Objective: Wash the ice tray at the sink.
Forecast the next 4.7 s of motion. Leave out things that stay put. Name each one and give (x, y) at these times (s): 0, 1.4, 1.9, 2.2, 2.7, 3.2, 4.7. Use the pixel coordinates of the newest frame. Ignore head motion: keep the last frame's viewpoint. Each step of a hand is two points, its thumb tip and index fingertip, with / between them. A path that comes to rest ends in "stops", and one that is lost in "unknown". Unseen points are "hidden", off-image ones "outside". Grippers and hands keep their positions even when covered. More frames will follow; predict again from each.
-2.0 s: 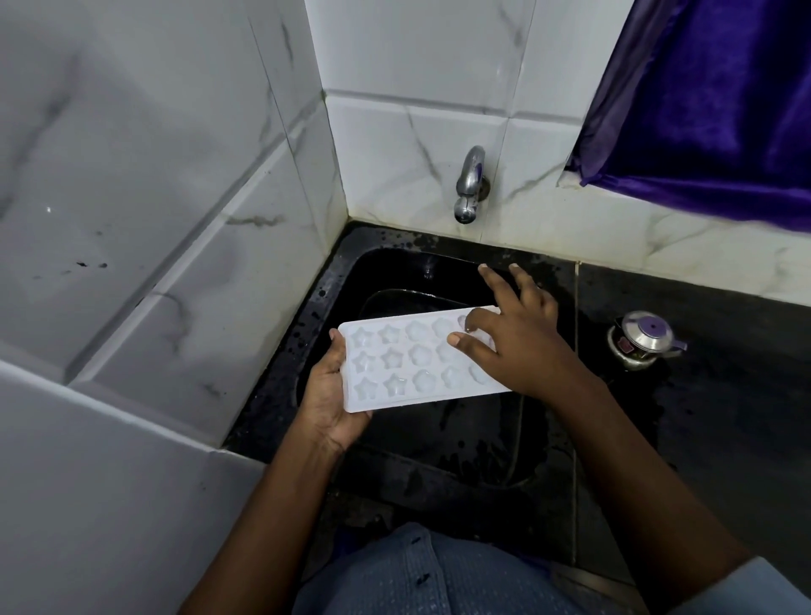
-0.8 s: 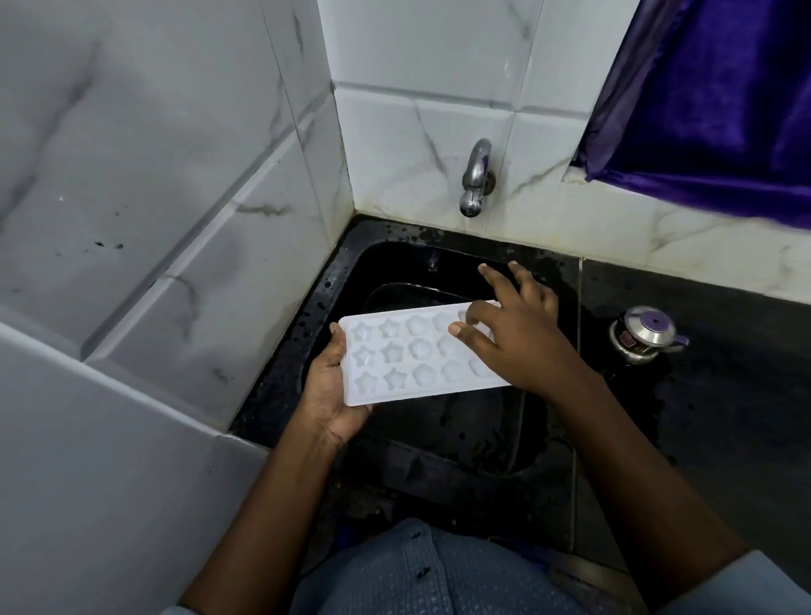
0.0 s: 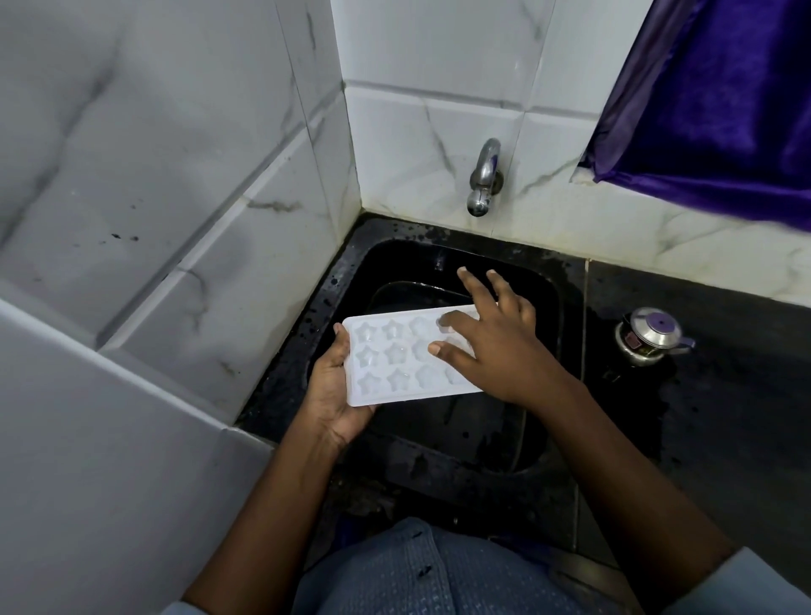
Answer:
right hand: (435, 342)/(441, 330) (428, 335)/(436, 324) (411, 353)/(423, 325) (401, 351)/(418, 332) (399, 348)/(418, 335) (407, 346)/(421, 333) (387, 344)/(398, 333)

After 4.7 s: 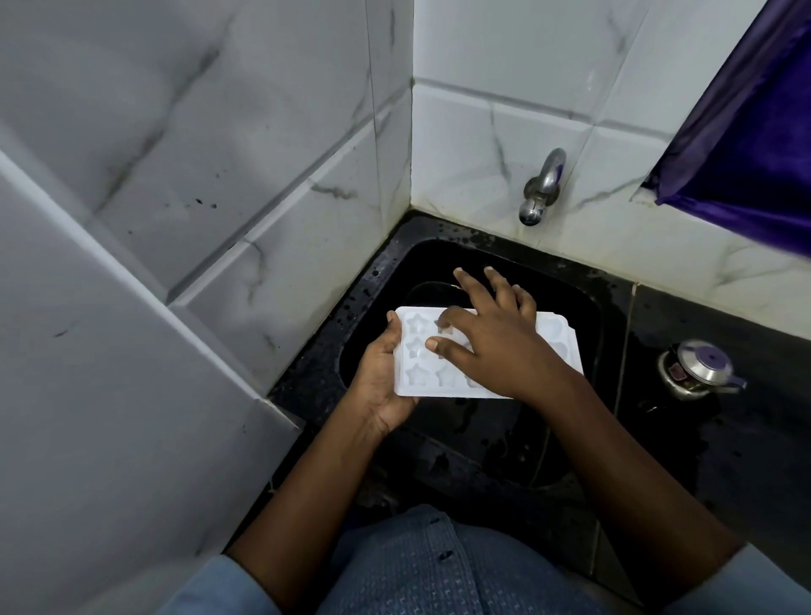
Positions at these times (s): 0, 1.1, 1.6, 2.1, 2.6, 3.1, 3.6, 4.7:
right hand: (433, 338)/(441, 329) (405, 339)/(417, 325) (409, 331)/(417, 320) (407, 331)/(415, 321) (406, 361)/(414, 342) (400, 355)/(407, 347) (399, 354)/(409, 347) (425, 350)/(438, 337)

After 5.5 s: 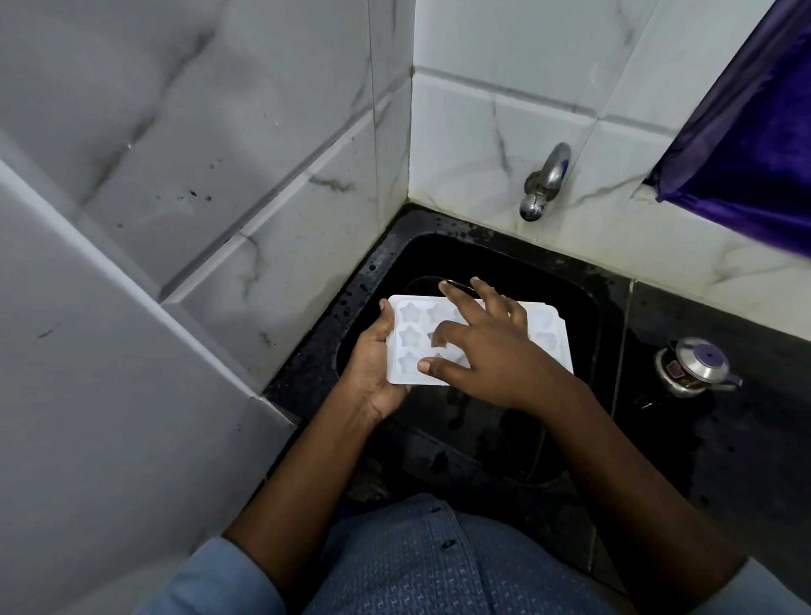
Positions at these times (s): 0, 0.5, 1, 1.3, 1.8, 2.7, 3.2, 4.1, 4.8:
left hand: (390, 300)/(441, 319) (391, 298)/(437, 319) (393, 298)/(441, 318) (389, 301)/(440, 318) (381, 301)/(429, 316) (379, 301)/(429, 315) (378, 298)/(428, 313) (374, 300)/(424, 313) (378, 297)/(430, 310)
right hand: (425, 360)/(434, 347) (427, 357)/(435, 344) (429, 358)/(437, 344) (433, 356)/(438, 333) (443, 358)/(452, 347) (440, 354)/(451, 348) (445, 357)/(452, 345) (476, 358)/(482, 349) (471, 345)/(481, 338)

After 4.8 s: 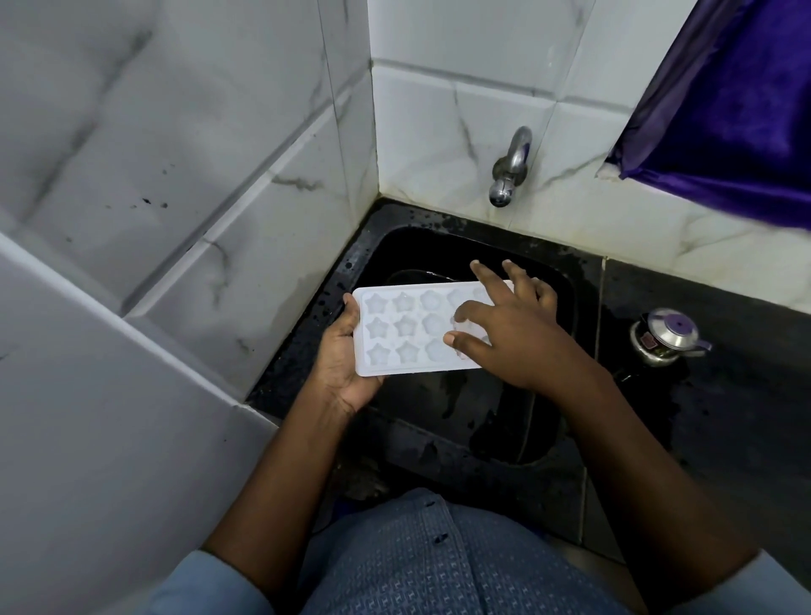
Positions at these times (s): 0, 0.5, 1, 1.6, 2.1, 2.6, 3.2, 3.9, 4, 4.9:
white plastic ice tray: (445, 327) (447, 324) (443, 326) (443, 323) (443, 319) (444, 317) (432, 315) stops
right hand: (447, 333)/(457, 325) (443, 330)/(457, 334) (442, 331)/(457, 335) (441, 330)/(456, 329) (444, 326)/(460, 327) (452, 320)/(464, 322) (470, 338)/(478, 310) (464, 330)/(477, 325) (467, 325)/(474, 316) (480, 320)/(486, 293)

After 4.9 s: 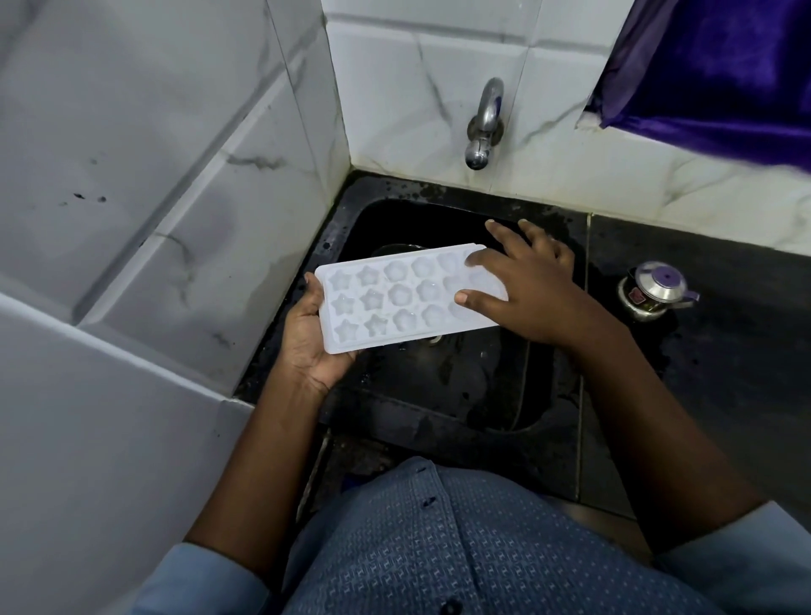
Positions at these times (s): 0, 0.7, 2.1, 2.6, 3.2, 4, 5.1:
right hand: (460, 293)/(466, 263) (465, 308)/(474, 293) (468, 309)/(476, 297) (466, 304)/(476, 304) (476, 340)/(472, 300) (468, 325)/(476, 309) (472, 318)/(479, 308)

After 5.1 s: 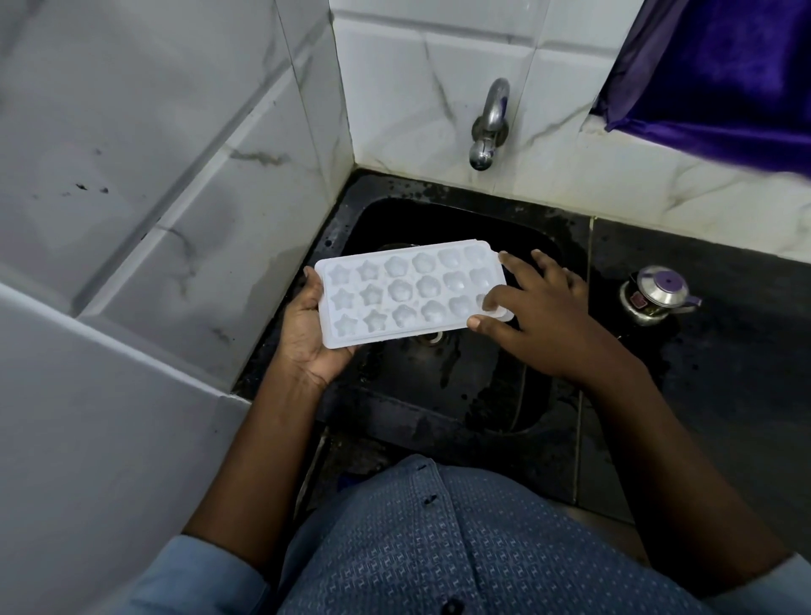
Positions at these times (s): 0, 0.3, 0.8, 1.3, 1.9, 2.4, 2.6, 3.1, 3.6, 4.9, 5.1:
left hand: (318, 268)/(366, 269) (319, 267)/(367, 268) (323, 267)/(372, 267) (324, 267)/(371, 269) (322, 267)/(372, 271) (321, 271)/(372, 274) (322, 271)/(370, 274) (323, 270)/(371, 272) (327, 264)/(379, 270) stops
right hand: (474, 318)/(481, 308) (472, 319)/(477, 306) (459, 338)/(461, 313) (455, 328)/(463, 315) (446, 327)/(456, 315) (451, 325)/(457, 319) (447, 332)/(456, 322) (451, 334)/(460, 314) (430, 346)/(436, 324) (429, 324)/(437, 313) (426, 326)/(436, 320)

